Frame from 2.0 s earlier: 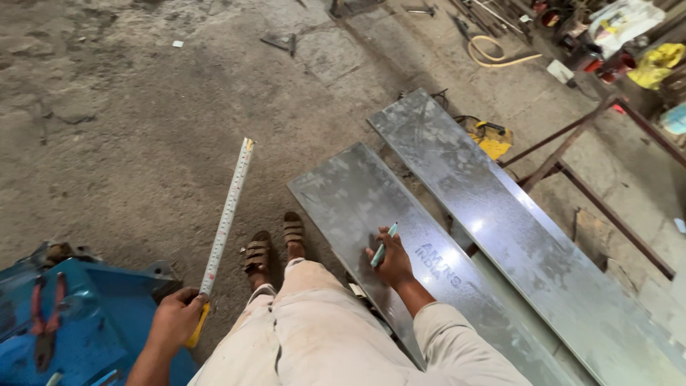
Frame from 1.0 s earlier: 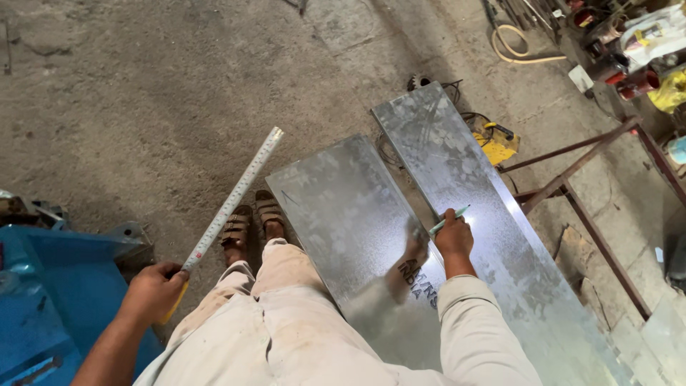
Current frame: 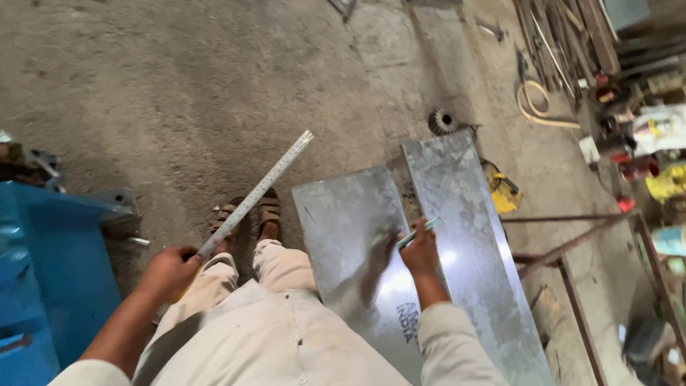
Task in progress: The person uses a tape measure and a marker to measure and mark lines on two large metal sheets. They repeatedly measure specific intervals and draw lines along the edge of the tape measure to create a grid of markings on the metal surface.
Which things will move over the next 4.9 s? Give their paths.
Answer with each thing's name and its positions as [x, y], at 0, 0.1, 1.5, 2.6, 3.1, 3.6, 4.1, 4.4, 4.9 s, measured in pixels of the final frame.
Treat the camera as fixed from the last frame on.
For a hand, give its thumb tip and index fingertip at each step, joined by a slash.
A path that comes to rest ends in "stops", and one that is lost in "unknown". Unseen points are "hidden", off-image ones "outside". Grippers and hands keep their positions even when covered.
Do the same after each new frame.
yellow tape measure: [189, 274] [188, 275] [180, 263] [173, 278] [152, 283] [216, 197] [249, 155] [250, 164] [264, 169]
light green marker: [418, 233] [431, 228] [454, 236] [372, 271] [347, 283] [383, 238] [374, 238] [388, 227] [355, 181]
long galvanized metal sheet: [476, 263] [476, 263] [477, 260] [414, 263] [394, 271] [391, 255] stops
left hand: [201, 258]/[198, 255] [201, 259]/[198, 255] [197, 245]/[192, 243] [186, 259]/[182, 256] [162, 265]/[160, 261] [218, 205]/[220, 197] [282, 158]/[278, 154] [275, 170]/[273, 159] [275, 168]/[273, 164]
right hand: [401, 234]/[419, 219] [414, 232]/[429, 219] [434, 226]/[456, 228] [370, 277]/[368, 260] [334, 286]/[340, 268] [370, 228]/[381, 226] [361, 228]/[370, 225] [387, 219]/[381, 208] [339, 174]/[340, 166]

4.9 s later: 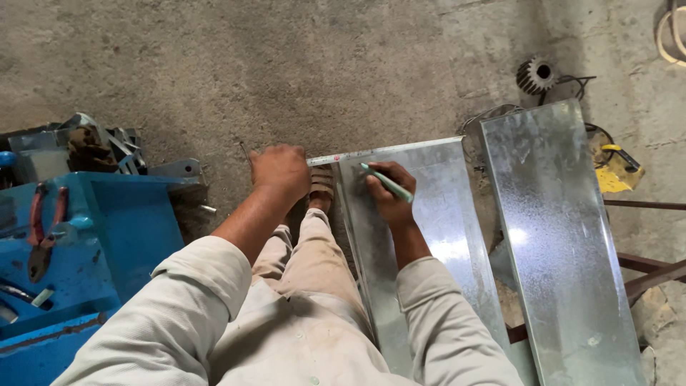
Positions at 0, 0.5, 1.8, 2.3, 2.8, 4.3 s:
yellow tape measure: [287, 167] [290, 163] [292, 161] [291, 161] [291, 161] [290, 191]
light green marker: [388, 183] [379, 171] [382, 169] [386, 168] [377, 176] [396, 174]
right hand: [369, 175]/[371, 166] [361, 165]/[361, 157] [362, 162]/[362, 154] [369, 165]/[369, 156] [363, 173]/[359, 160] [378, 173]/[380, 160]

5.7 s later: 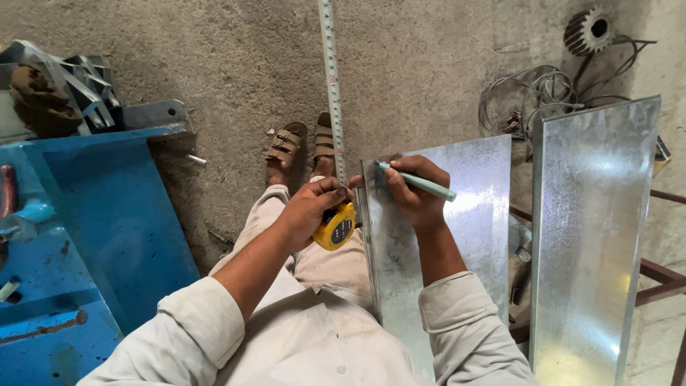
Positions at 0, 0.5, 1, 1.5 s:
yellow tape measure: [337, 225] [332, 227] [295, 258] [257, 282]
light green marker: [418, 182] [423, 193] [443, 227] [443, 221]
left hand: [344, 193]/[348, 198] [339, 195]/[342, 201] [303, 224]/[312, 223] [261, 250]/[273, 247]
right hand: [391, 169]/[393, 168] [397, 187]/[401, 188] [429, 212]/[443, 203] [401, 223]/[446, 205]

